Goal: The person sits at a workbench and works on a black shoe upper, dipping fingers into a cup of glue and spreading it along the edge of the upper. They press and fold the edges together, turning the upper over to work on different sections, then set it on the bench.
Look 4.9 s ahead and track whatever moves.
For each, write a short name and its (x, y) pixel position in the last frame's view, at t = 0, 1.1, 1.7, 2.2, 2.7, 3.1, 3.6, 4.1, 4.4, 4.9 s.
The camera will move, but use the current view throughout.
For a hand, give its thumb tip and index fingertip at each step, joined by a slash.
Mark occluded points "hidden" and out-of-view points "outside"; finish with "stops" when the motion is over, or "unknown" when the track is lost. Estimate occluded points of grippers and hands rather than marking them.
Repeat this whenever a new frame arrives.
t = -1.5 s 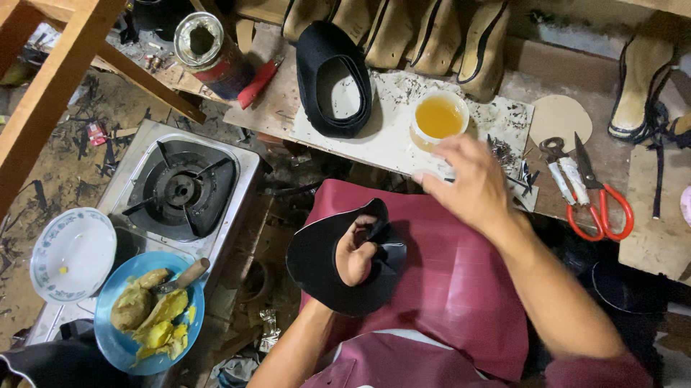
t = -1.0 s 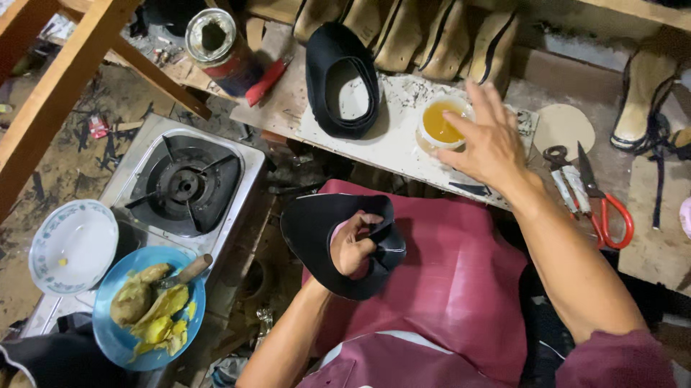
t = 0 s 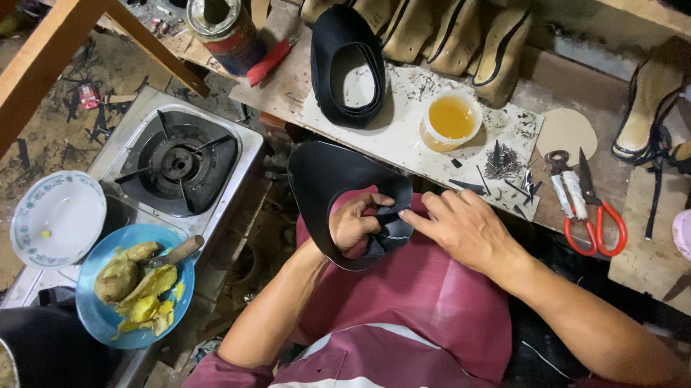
black shoe upper: (348, 205) (342, 230) (334, 236) (374, 240) (364, 240) (348, 227) (370, 252) (388, 261) (384, 237) (326, 258)
left hand: (376, 229)/(392, 204) (368, 221)/(378, 200) (365, 218)/(369, 203) (395, 217)/(398, 188) (387, 212)/(386, 187) (370, 196)/(367, 168) (368, 209)/(365, 190) (381, 233)/(362, 206) (373, 229)/(380, 224) (362, 232)/(367, 233)
right hand: (433, 224)/(405, 213) (451, 183)/(445, 165) (439, 181)/(443, 173) (414, 246)/(391, 227) (417, 255)/(391, 236) (421, 253)/(402, 242) (387, 231)/(398, 191) (394, 225)/(409, 191) (403, 205)/(420, 170) (438, 149)/(453, 131)

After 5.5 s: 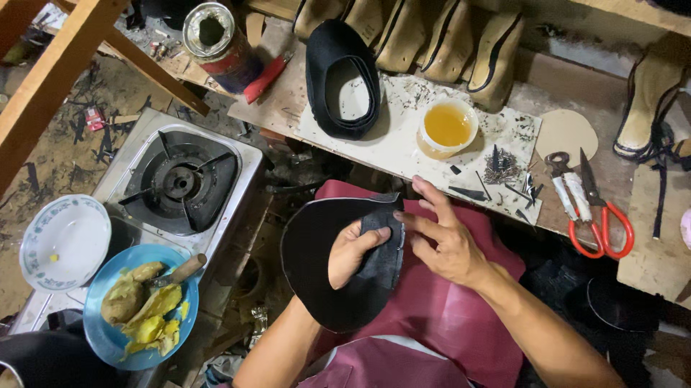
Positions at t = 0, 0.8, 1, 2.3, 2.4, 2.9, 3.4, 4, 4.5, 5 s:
black shoe upper: (341, 262) (366, 265) (355, 265) (348, 249) (358, 259) (359, 272) (360, 258) (348, 257) (359, 256) (352, 251)
left hand: (386, 232)/(393, 231) (388, 220)/(397, 223) (383, 217)/(392, 219) (356, 201)/(365, 201) (364, 203)/(370, 205) (366, 203)/(371, 206) (367, 209)/(381, 216) (367, 229)/(365, 244) (384, 231)/(397, 235) (376, 220)/(389, 224)
right hand: (414, 239)/(396, 217) (426, 252)/(403, 246) (425, 255)/(404, 250) (415, 234)/(408, 211) (406, 248)/(393, 224) (416, 245)/(396, 236) (396, 241)/(395, 201) (443, 159)/(455, 150) (425, 243)/(401, 226) (427, 252)/(404, 243)

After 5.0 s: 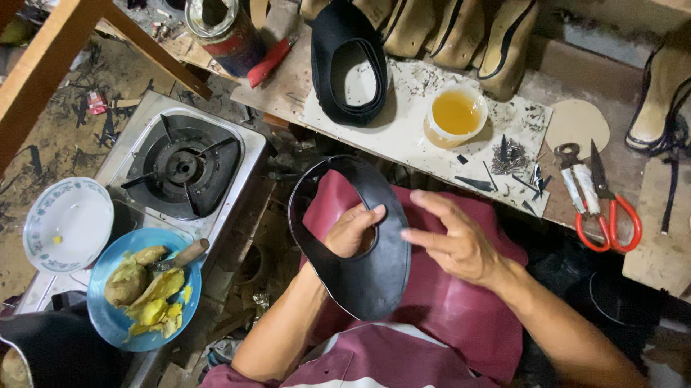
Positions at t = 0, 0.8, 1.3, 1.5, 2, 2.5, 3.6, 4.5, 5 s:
black shoe upper: (354, 239) (347, 235) (327, 233) (332, 227) (332, 224) (327, 233) (320, 239) (365, 237) (365, 241)
left hand: (380, 209)/(392, 213) (378, 234)/(388, 238) (360, 227)/(369, 228) (367, 220)/(378, 217) (370, 217)/(384, 218) (369, 219)/(386, 221) (353, 201)/(371, 218) (376, 209)/(390, 206) (377, 210)/(397, 209)
right hand: (431, 242)/(407, 232) (430, 183)/(433, 152) (447, 158)/(457, 135) (434, 220)/(425, 205) (430, 243)/(406, 238) (424, 246)/(409, 231) (430, 221)/(416, 215) (416, 228)/(400, 207) (424, 236)/(406, 224)

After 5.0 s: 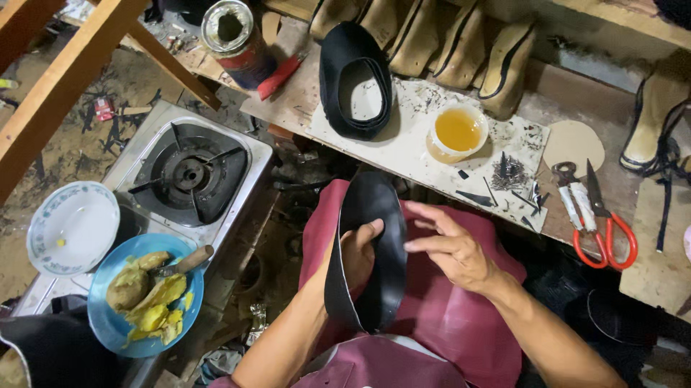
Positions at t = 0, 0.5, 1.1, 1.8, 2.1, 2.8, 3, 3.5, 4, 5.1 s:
black shoe upper: (367, 252) (368, 252) (370, 239) (369, 229) (358, 225) (354, 225) (412, 203) hidden hidden hidden
black shoe upper: (355, 80) (355, 80) (355, 80) (355, 80) (355, 80) (355, 80) (355, 80) (355, 80) (355, 80) (348, 162)
left hand: (380, 222)/(400, 221) (391, 232)/(374, 255) (396, 235)/(393, 252) (391, 222)/(396, 225) (389, 223)/(400, 230) (373, 211)/(377, 216) (393, 234)/(397, 220) (376, 241)/(381, 231) (365, 235)/(369, 226) (358, 186)/(355, 184)
right hand: (425, 249)/(408, 237) (423, 245)/(412, 227) (414, 259)/(412, 230) (419, 281)/(402, 280) (433, 257)/(422, 237) (408, 264)/(451, 216) (474, 252)/(530, 211) unknown

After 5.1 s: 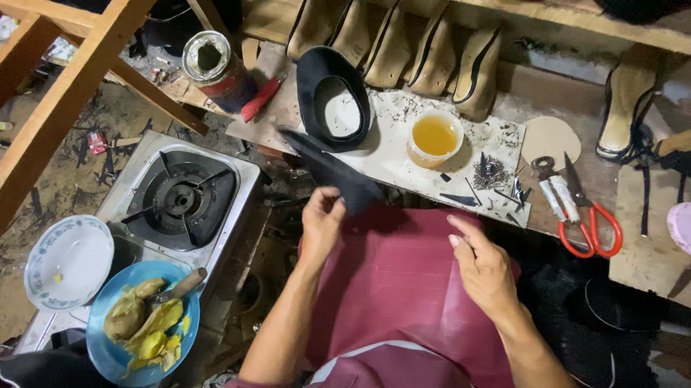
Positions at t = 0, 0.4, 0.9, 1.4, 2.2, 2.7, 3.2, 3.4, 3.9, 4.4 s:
black shoe upper: (335, 175) (349, 280) (349, 285) (338, 267) (348, 269) (332, 241) (343, 230) (332, 225) (346, 239) (353, 243)
left hand: (347, 197)/(344, 195) (382, 248)/(383, 245) (400, 264)/(387, 260) (380, 260)/(374, 251) (366, 261)/(373, 237) (360, 255)/(374, 223) (366, 249)/(382, 223) (367, 248)/(380, 219) (370, 256)/(386, 236) (373, 260)/(392, 239)
right hand: (451, 241)/(454, 218) (412, 249)/(415, 220) (415, 253)/(415, 234) (419, 249)/(418, 232) (419, 166)/(437, 132) (427, 204)/(429, 191) (424, 235)/(390, 226) (426, 238)/(394, 228) (428, 245)/(402, 238) (430, 258)/(394, 252)

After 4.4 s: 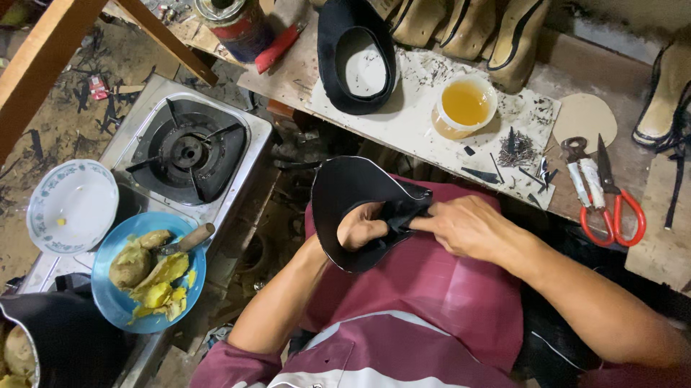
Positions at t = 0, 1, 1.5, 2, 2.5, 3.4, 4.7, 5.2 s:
black shoe upper: (365, 211) (356, 233) (353, 228) (385, 230) (375, 225) (364, 242) (356, 220) (310, 232)
left hand: (383, 230)/(403, 211) (383, 219)/(393, 191) (378, 212)/(387, 175) (383, 212)/(397, 180) (383, 206)/(394, 174) (379, 207)/(376, 179) (380, 226)/(380, 216) (374, 206)/(377, 208)
right hand: (441, 233)/(405, 224) (448, 140)/(464, 101) (430, 219)/(421, 203) (428, 237)/(427, 234) (429, 239)/(418, 230) (399, 223)/(414, 184) (444, 137)/(467, 105) (433, 186)/(433, 170)

